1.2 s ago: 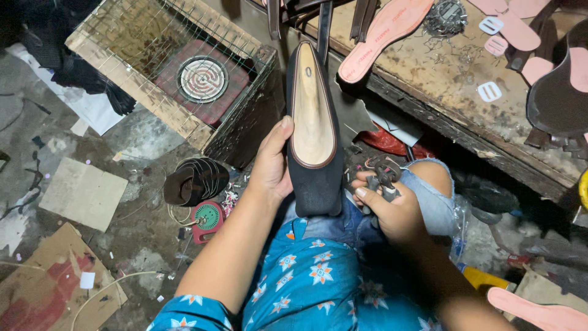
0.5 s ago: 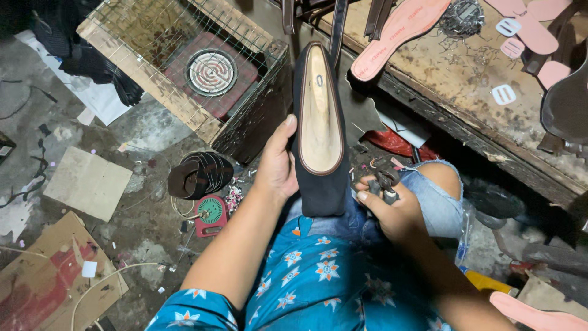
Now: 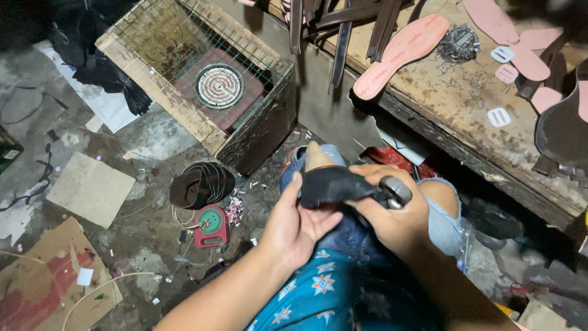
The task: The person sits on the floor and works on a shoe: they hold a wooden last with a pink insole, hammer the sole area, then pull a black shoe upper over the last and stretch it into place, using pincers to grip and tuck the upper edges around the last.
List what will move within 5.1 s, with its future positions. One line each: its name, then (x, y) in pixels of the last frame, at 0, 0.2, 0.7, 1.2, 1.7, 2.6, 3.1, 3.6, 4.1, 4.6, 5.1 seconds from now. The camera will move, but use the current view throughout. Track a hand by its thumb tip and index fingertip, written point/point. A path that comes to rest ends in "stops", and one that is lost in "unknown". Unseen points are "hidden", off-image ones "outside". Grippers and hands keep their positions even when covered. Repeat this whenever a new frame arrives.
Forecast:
black shoe on wooden last: (329, 182) (334, 162) (327, 152) (329, 172) (256, 124) (209, 113) (212, 117) (214, 118) (214, 118) (213, 116) (183, 185)
metal lasting pincers: (393, 193) (392, 155) (386, 138) (385, 144) (429, 175) (444, 222) (444, 230) (445, 230) (445, 228) (446, 229) (439, 222)
left hand: (297, 176)/(324, 182) (314, 191)/(314, 197) (317, 145)/(316, 115) (300, 171)/(315, 149) (238, 158)/(221, 155) (195, 134)/(187, 133) (201, 133)/(190, 130) (199, 132)/(191, 132) (198, 133)/(190, 132) (198, 129)/(190, 129) (170, 182)/(167, 195)
right hand: (352, 201)/(368, 180) (354, 168)/(360, 157) (358, 146)/(356, 139) (362, 149)/(357, 144) (418, 185)/(430, 171) (434, 229)/(449, 213) (436, 235)/(448, 221) (436, 239)/(449, 222) (436, 237)/(449, 222) (437, 238)/(449, 222) (429, 227)/(444, 214)

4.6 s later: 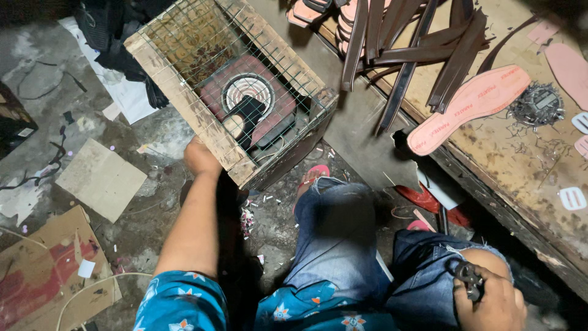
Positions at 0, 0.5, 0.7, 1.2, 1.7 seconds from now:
black shoe on wooden last: (238, 122) (197, 188) (193, 224) (336, 203) (347, 218)
metal lasting pincers: (469, 279) (464, 273) (464, 268) (391, 217) (404, 272)
left hand: (221, 134)/(212, 132) (185, 185)/(180, 196) (169, 227)/(182, 219) (314, 153)/(339, 159) (356, 210)/(347, 185)
right hand: (458, 287)/(474, 273) (453, 277)/(471, 265) (448, 270)/(460, 258) (353, 233)/(371, 202) (386, 281)/(372, 241)

